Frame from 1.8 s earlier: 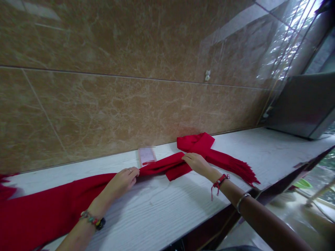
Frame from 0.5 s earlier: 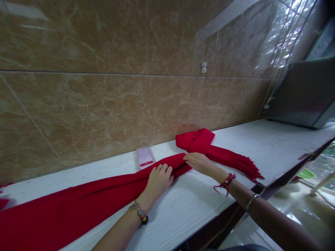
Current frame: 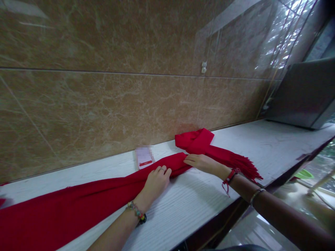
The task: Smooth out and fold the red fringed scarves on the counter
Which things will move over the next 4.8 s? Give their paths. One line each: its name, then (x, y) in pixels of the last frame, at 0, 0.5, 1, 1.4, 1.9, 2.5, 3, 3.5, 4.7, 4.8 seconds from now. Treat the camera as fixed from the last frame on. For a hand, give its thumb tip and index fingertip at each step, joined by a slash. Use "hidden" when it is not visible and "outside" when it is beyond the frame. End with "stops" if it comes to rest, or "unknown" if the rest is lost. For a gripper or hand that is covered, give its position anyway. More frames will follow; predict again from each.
red fringed scarf: (131, 186) (129, 183) (127, 185) (125, 189) (125, 187) (119, 185) (141, 176) (122, 186) (115, 188) (112, 189)
left hand: (166, 177)/(169, 172) (158, 174)/(164, 166) (156, 176)/(160, 176) (157, 178)/(161, 178) (151, 177)/(157, 176) (157, 164)/(157, 164) (159, 164)/(158, 162) (153, 184)/(153, 174) (100, 196)/(109, 196) (101, 198)/(108, 197)
right hand: (191, 162)/(184, 163) (191, 159)/(186, 159) (189, 163)/(185, 163) (187, 164)/(183, 163) (188, 167)/(183, 166) (172, 167)/(167, 158) (173, 167)/(169, 158) (174, 165)/(170, 157) (157, 181)/(152, 183) (158, 179)/(152, 181)

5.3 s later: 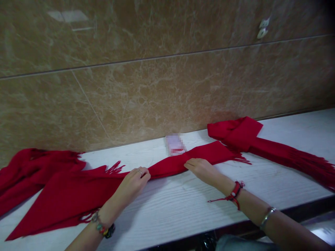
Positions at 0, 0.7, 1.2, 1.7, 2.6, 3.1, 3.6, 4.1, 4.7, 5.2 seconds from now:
red fringed scarf: (154, 171) (153, 173) (151, 173) (150, 173) (145, 170) (137, 174) (158, 171) (160, 173) (142, 178) (135, 182)
left hand: (145, 178)/(149, 180) (151, 165)/(154, 166) (155, 166)/(156, 163) (149, 170)/(149, 165) (151, 181)/(162, 179) (152, 182)/(157, 179) (147, 183)/(153, 181) (160, 186)/(159, 170) (130, 172)/(134, 167) (99, 194)/(111, 187)
right hand: (189, 167)/(185, 169) (186, 169)/(180, 169) (184, 172)/(182, 173) (185, 171)/(183, 174) (182, 179)/(173, 177) (169, 191)/(162, 175) (186, 177)/(183, 163) (177, 184)/(172, 169) (166, 188)/(162, 172) (164, 190)/(157, 175)

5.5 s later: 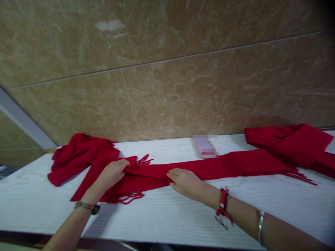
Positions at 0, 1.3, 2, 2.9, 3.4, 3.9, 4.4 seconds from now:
red fringed scarf: (160, 175) (163, 176) (164, 176) (172, 174) (178, 172) stops
left hand: (120, 172)/(129, 168) (111, 187)/(123, 181) (146, 184)/(149, 184) (162, 180)/(163, 167) (179, 181)/(170, 163) (179, 180)/(170, 163) (170, 176)/(167, 163)
right hand: (172, 183)/(167, 178) (181, 184)/(172, 182) (181, 185)/(174, 183) (184, 189)/(179, 172) (189, 186)/(185, 169) (219, 172)/(219, 156) (257, 161)/(250, 151)

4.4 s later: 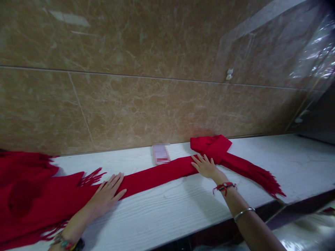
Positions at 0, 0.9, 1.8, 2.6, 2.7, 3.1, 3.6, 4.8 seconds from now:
red fringed scarf: (133, 183) (129, 186) (114, 190) (152, 146) (163, 143) (179, 150) (176, 166) (160, 171)
left hand: (123, 190)/(123, 177) (119, 185)/(124, 176) (121, 179)/(120, 183) (160, 135)/(161, 137) (170, 134)/(170, 136) (191, 137)/(193, 138) (199, 148)/(199, 151) (147, 179)/(155, 180)
right hand: (195, 164)/(192, 157) (144, 197)/(138, 190) (120, 200)/(120, 203) (170, 145)/(165, 142) (180, 144)/(176, 138) (205, 146)/(199, 140) (210, 159)/(204, 155) (207, 159)/(204, 158)

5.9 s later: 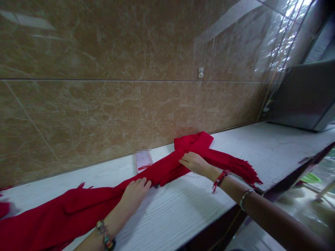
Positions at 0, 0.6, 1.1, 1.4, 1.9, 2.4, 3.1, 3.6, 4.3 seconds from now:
red fringed scarf: (128, 183) (122, 192) (127, 189) (124, 192) (112, 195) (110, 195) (141, 187) (141, 187) (126, 192)
left hand: (140, 188)/(150, 183) (144, 191)/(151, 182) (159, 184)/(157, 171) (158, 184)/(157, 176) (136, 190)/(144, 188) (135, 196)/(141, 197) (133, 193)/(138, 194) (129, 194)/(136, 197) (160, 191)/(156, 176)
right hand: (183, 163)/(180, 163) (179, 166)/(177, 162) (179, 167)/(173, 165) (173, 165)/(170, 155) (166, 179)/(162, 175) (169, 178)/(163, 175) (170, 175)/(165, 174) (176, 175)/(169, 175) (171, 171)/(169, 163)

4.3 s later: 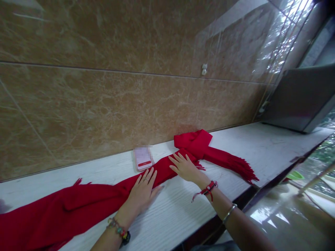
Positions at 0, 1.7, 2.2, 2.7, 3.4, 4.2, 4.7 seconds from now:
red fringed scarf: (126, 188) (107, 203) (104, 206) (106, 206) (106, 205) (105, 208) (104, 208)
left hand: (161, 187)/(157, 172) (31, 222)/(34, 206) outside (26, 228)/(41, 205) outside outside/(40, 212) outside/(11, 233)
right hand: (171, 167)/(169, 159) (114, 197)/(106, 186) (117, 198)/(105, 188) (117, 199)/(104, 192) (118, 198)/(110, 188) (116, 201)/(107, 205) (113, 207)/(106, 210)

